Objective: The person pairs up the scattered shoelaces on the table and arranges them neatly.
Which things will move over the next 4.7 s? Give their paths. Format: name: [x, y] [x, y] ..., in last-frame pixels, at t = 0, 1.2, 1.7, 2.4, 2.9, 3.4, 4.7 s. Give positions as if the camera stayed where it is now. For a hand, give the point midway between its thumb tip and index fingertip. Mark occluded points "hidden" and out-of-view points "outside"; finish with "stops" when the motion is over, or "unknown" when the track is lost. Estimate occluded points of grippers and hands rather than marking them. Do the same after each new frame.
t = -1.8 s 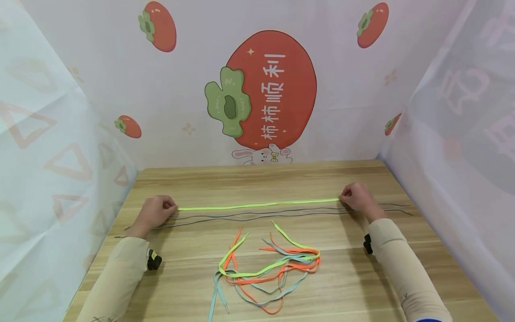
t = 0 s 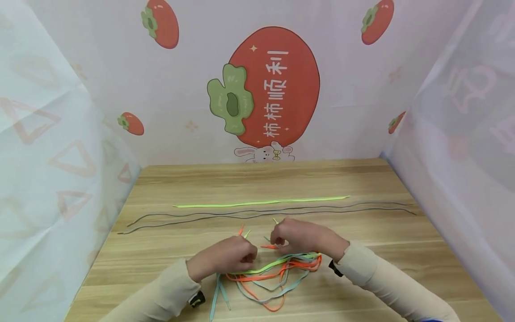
neon yellow shoelace: [266, 267] [260, 256] [260, 258] [258, 253] [258, 250] [255, 246] [252, 243]
left hand: [247, 266] [254, 259] [250, 263] [227, 261] [211, 258] [197, 254] [184, 254]
right hand: [276, 253] [256, 262] [263, 264] [279, 258] [288, 252] [301, 247] [338, 235]

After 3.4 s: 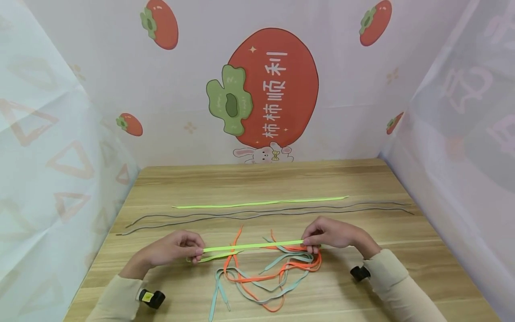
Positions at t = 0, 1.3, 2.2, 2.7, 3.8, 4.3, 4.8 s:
neon yellow shoelace: [254, 246] [251, 243] [256, 237] [258, 231] [260, 199] stops
left hand: [196, 254] [183, 254] [163, 252] [150, 247] [161, 210] [166, 205] [168, 205]
right hand: [301, 247] [337, 235] [352, 227] [356, 221] [351, 194] [344, 192] [343, 194]

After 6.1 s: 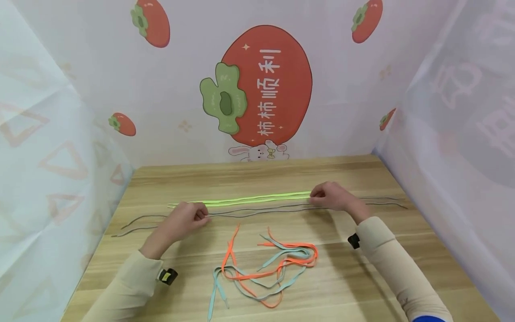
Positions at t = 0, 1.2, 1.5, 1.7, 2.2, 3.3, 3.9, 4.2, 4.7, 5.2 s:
light blue shoelace: [279, 254] [279, 254] [269, 262] [269, 262] [267, 253] [261, 248] [258, 253] [258, 253] [260, 252] [259, 249]
left hand: [205, 220] [261, 265] [262, 265] [262, 264] [263, 258] [238, 254] [217, 260] [201, 264] [183, 265] [174, 263]
right hand: [306, 201] [267, 263] [270, 262] [269, 262] [265, 254] [273, 253] [285, 256] [290, 255] [303, 253] [316, 248]

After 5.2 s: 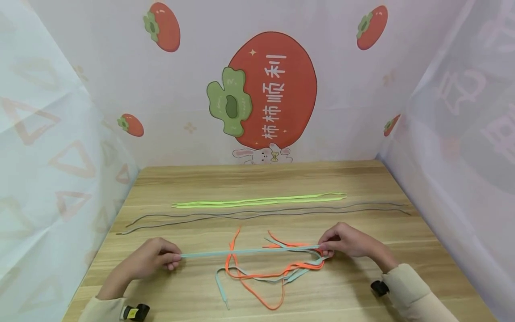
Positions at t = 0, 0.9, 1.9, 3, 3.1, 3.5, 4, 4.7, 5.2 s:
light blue shoelace: [262, 250] [256, 246] [261, 226] stops
left hand: [177, 262] [163, 258] [162, 235] [168, 232] [165, 233] [166, 242] [212, 261] [259, 277] [268, 280]
right hand: [317, 251] [341, 244] [354, 221] [351, 218] [353, 218] [348, 218] [314, 237] [280, 282] [273, 280]

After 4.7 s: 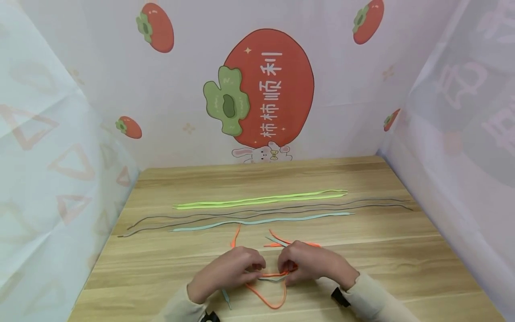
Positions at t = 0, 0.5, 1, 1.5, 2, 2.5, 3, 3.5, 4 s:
light blue shoelace: [274, 280] [272, 277] [269, 266] [270, 264] [266, 261] [261, 259] [261, 257] [262, 254] [262, 250]
left hand: [259, 276] [268, 279] [267, 272] [252, 271] [235, 269] [215, 267] [205, 267] [201, 264] [200, 261]
right hand: [281, 281] [273, 279] [269, 269] [280, 268] [291, 263] [299, 262] [310, 260] [324, 254] [331, 246]

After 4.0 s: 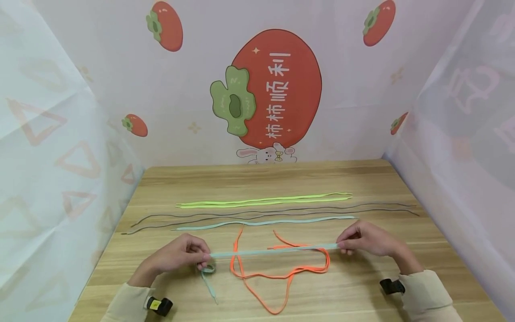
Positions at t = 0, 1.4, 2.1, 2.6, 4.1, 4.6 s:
light blue shoelace: [266, 251] [266, 236] [267, 227] stops
left hand: [203, 261] [158, 247] [166, 234] [168, 236] [231, 260] [254, 282]
right hand: [336, 249] [367, 229] [359, 224] [355, 225] [309, 242] [281, 273]

